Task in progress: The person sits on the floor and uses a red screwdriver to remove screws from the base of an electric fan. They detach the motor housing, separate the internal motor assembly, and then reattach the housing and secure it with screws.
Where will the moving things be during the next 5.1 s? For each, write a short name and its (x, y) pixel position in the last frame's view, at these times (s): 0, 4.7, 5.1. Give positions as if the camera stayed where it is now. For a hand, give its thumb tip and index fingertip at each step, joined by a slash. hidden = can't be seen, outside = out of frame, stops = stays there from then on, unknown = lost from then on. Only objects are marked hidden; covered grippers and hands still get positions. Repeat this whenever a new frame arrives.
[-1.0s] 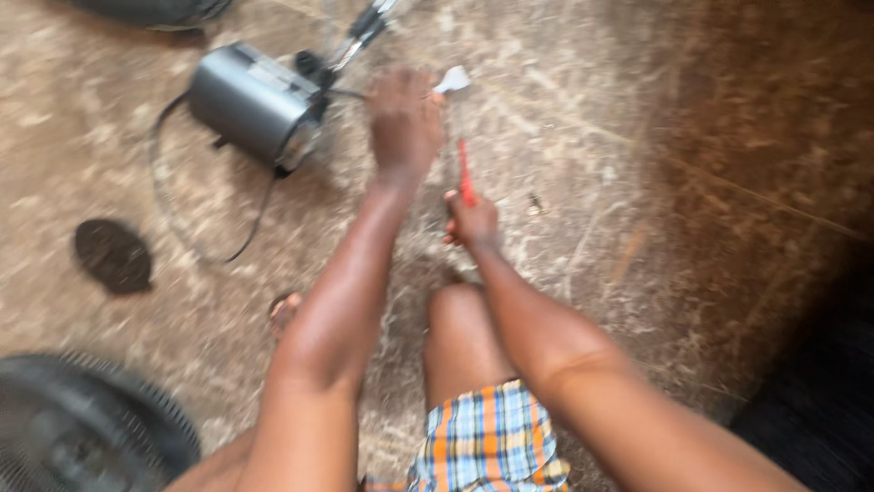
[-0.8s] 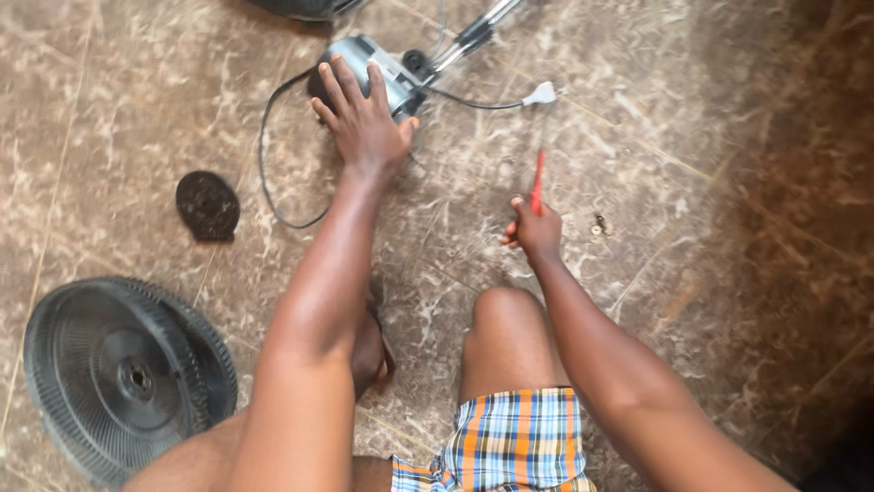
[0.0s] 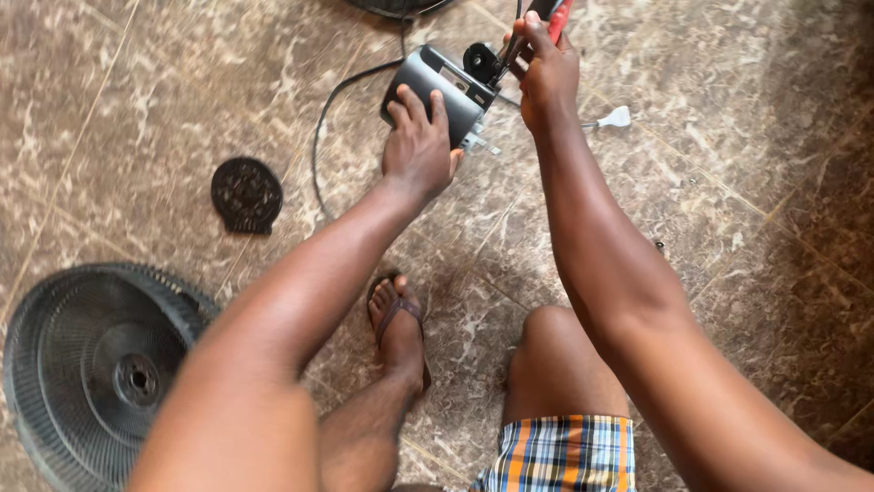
red screwdriver: (560, 19) (391, 148) (368, 150)
fan motor housing with pole and cord: (440, 98) hidden (297, 188)
right hand: (533, 19)/(527, 26) (402, 132)/(400, 134) (374, 147)/(374, 138)

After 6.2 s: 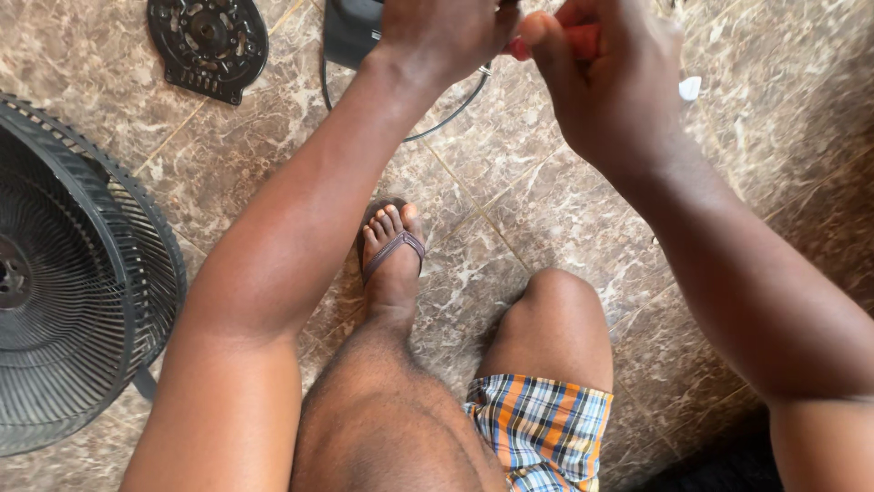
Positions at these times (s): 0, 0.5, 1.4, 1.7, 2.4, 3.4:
red screwdriver: (522, 48) (541, 57) (561, 42) (543, 48) (531, 74) hidden
fan motor housing with pole and cord: hidden hidden (388, 31) (387, 30) (407, 17) (411, 17)
right hand: (541, 24)/(563, 28) (553, 45)/(572, 32) (582, 17)/(581, 50) (560, 59)/(561, 55) (535, 89)/(538, 73) (608, 23)/(552, 64)

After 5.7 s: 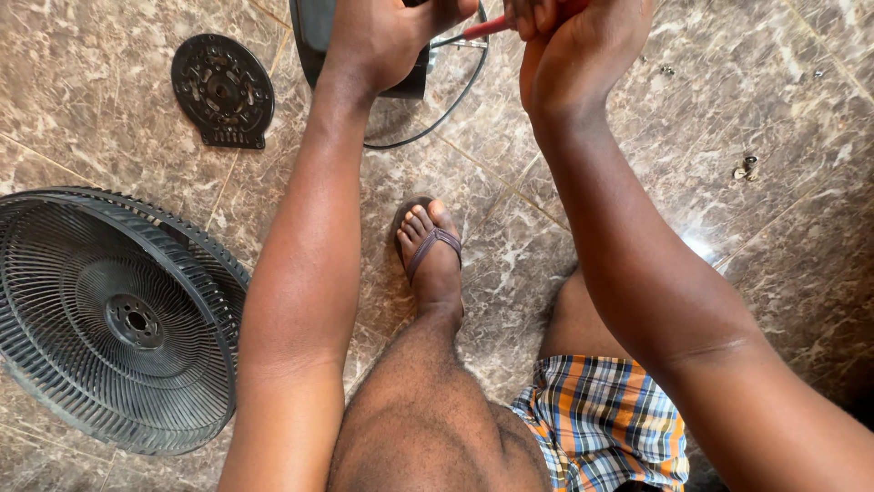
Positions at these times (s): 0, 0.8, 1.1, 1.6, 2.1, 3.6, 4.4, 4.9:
red screwdriver: (503, 23) (500, 29) (497, 29) (503, 30) (493, 25) (420, 42) (456, 40) (451, 36)
fan motor housing with pole and cord: (355, 41) (360, 37) (358, 33) (364, 33) (358, 39) (338, 50) stops
left hand: outside/(464, 8) (483, 18)/(442, 13) (486, 19)/(444, 13) (486, 21)/(450, 12) (485, 22)/(444, 10) outside outside outside
right hand: outside/(565, 29) outside/(574, 9) outside/(577, 9) outside/(572, 9) outside outside/(466, 12) outside (463, 13)/(490, 11)

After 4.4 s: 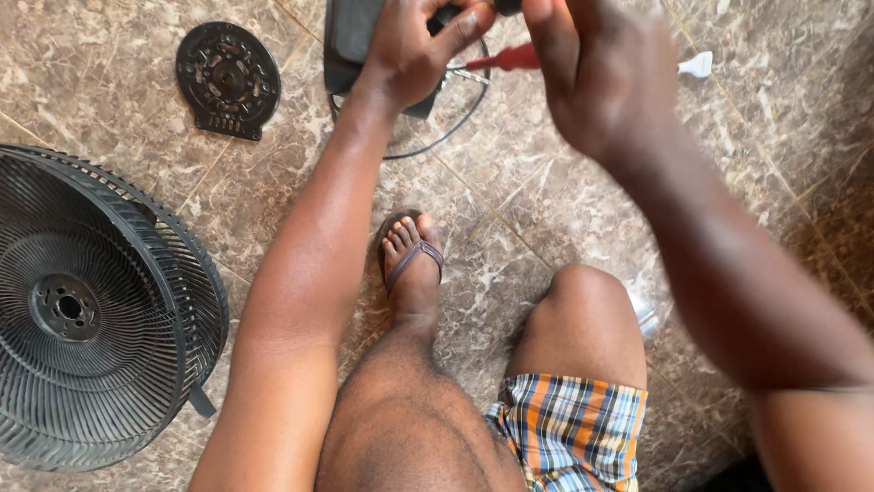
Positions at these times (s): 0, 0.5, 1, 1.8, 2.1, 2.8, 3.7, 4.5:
red screwdriver: (508, 59) (498, 57) (504, 58) (513, 40) (496, 71) (551, 119) (497, 128) (497, 128)
fan motor housing with pole and cord: (377, 52) (375, 54) (372, 54) (367, 55) (373, 52) (374, 60) (361, 68) (388, 90)
right hand: (546, 6)/(538, 3) (515, 38)/(534, 43) (516, 60)/(545, 64) (523, 39)/(525, 33) (510, 98)/(513, 81) (556, 134)/(568, 129) (415, 18)/(438, 13) outside

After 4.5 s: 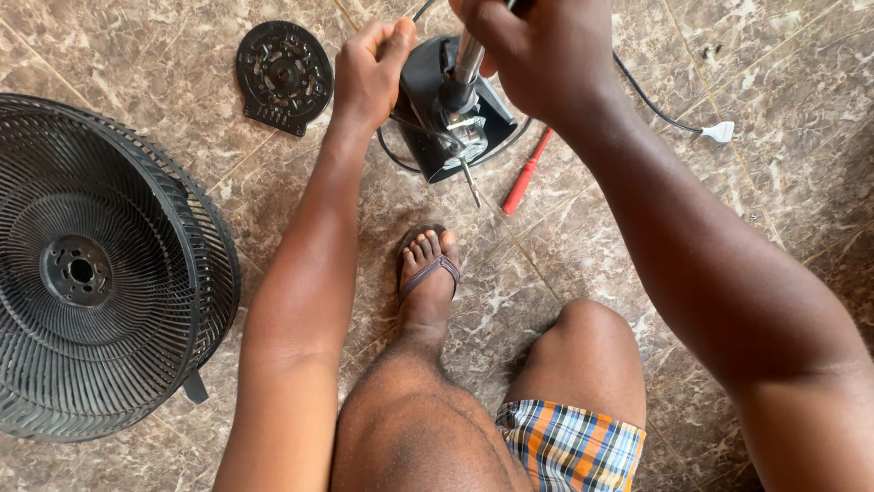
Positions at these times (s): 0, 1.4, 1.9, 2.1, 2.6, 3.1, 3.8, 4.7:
fan motor housing with pole and cord: (451, 109) (453, 94) (451, 98) (446, 97) (445, 94) (444, 92) (450, 70) (396, 61)
left hand: (405, 23)/(402, 51) (466, 147)/(423, 42) (462, 141)/(427, 38) (453, 138)/(417, 38) (464, 143)/(425, 42) (469, 136)/(419, 39) (448, 116)/(416, 6) (430, 104)/(404, 54)

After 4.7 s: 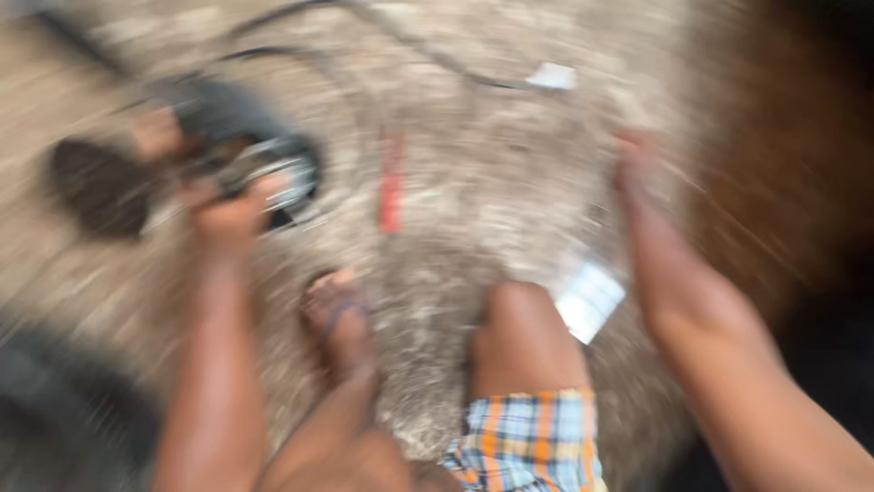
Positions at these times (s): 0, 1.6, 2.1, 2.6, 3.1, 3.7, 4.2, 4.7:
fan motor housing with pole and cord: (239, 148) (304, 148) (305, 156) (301, 147) (304, 151) (295, 153) (281, 156) (289, 154)
left hand: (290, 174)/(244, 139) (346, 174)/(226, 95) (345, 181)/(220, 89) (339, 176)/(230, 97) (341, 166)/(234, 99) (322, 157)/(253, 106) (332, 152)/(207, 87) (305, 138)/(211, 110)

